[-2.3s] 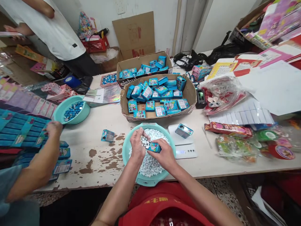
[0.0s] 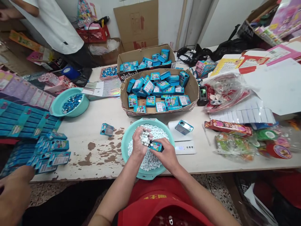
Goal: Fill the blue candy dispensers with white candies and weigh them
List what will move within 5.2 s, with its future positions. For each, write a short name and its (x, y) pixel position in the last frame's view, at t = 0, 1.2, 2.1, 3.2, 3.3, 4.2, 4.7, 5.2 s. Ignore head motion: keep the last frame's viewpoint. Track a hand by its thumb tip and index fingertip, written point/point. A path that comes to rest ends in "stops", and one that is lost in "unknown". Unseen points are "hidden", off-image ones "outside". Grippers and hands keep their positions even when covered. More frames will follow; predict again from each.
blue candy dispenser: (156, 146) (155, 142) (166, 155) (214, 156) stops
blue candy dispenser: (184, 127) (184, 127) (184, 127) (185, 126) (183, 126) (168, 137) (174, 136) (186, 128)
left hand: (142, 127)/(143, 130) (145, 124)/(146, 129) (148, 133)/(146, 133) (157, 131)/(156, 132) (154, 127)/(156, 129) (154, 129)/(157, 129) (157, 129)/(158, 130) (151, 137)/(150, 136)
right hand: (152, 149)/(153, 142) (151, 146)/(152, 138) (163, 160)/(166, 149) (183, 127)/(188, 124) (180, 128)/(184, 123) (170, 139)/(167, 133) (174, 138)/(176, 132) (186, 131)/(190, 126)

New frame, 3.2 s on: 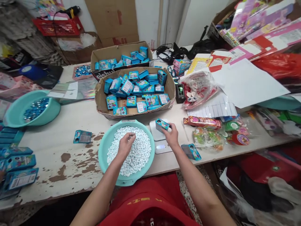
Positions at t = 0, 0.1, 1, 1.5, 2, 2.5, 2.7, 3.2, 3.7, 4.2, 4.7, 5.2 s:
blue candy dispenser: (163, 126) (160, 127) (144, 140) (150, 138) (164, 128) (164, 127) (164, 127) (164, 127) (158, 124) (152, 143) (154, 141) (120, 138)
left hand: (135, 134)/(135, 134) (131, 131)/(135, 132) (132, 132)/(135, 132) (134, 132)/(136, 133) (129, 141)/(130, 139) (132, 138)/(132, 136) (134, 135)/(134, 133) (158, 127)/(159, 119) (158, 128)/(157, 120) (132, 129)/(141, 132) (137, 139)/(136, 127) unknown
right hand: (161, 127)/(166, 123) (157, 128)/(161, 124) (146, 142)/(143, 136) (150, 141)/(152, 134) (164, 131)/(169, 125) (202, 147)/(206, 143) (208, 154)/(212, 151) (211, 163)/(211, 161) (189, 150)/(205, 146) (151, 150)/(155, 142) (150, 147)/(154, 140) (188, 149)/(199, 146)

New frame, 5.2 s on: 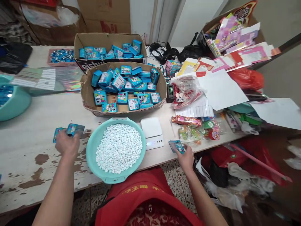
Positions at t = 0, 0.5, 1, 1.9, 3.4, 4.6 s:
blue candy dispenser: (177, 147) (155, 127) (154, 127) (151, 127) (154, 124) (154, 124)
blue candy dispenser: (110, 137) (78, 135) stops
blue candy dispenser: (144, 98) (144, 98) (144, 98) (144, 98) (144, 98) (138, 157)
right hand: (175, 146)/(184, 143) (154, 127)/(157, 124) (172, 139)/(175, 135) (151, 130)/(154, 125) (161, 127)/(167, 120) (135, 162)/(139, 155)

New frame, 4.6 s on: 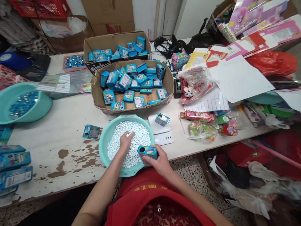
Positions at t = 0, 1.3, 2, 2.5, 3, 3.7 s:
blue candy dispenser: (148, 153) (138, 141) (138, 140) (137, 139) (143, 143) (141, 143)
right hand: (144, 156)/(148, 149) (134, 143)/(135, 135) (135, 144)/(136, 136) (135, 142)/(136, 134) (141, 145)/(144, 137) (140, 145)/(141, 139)

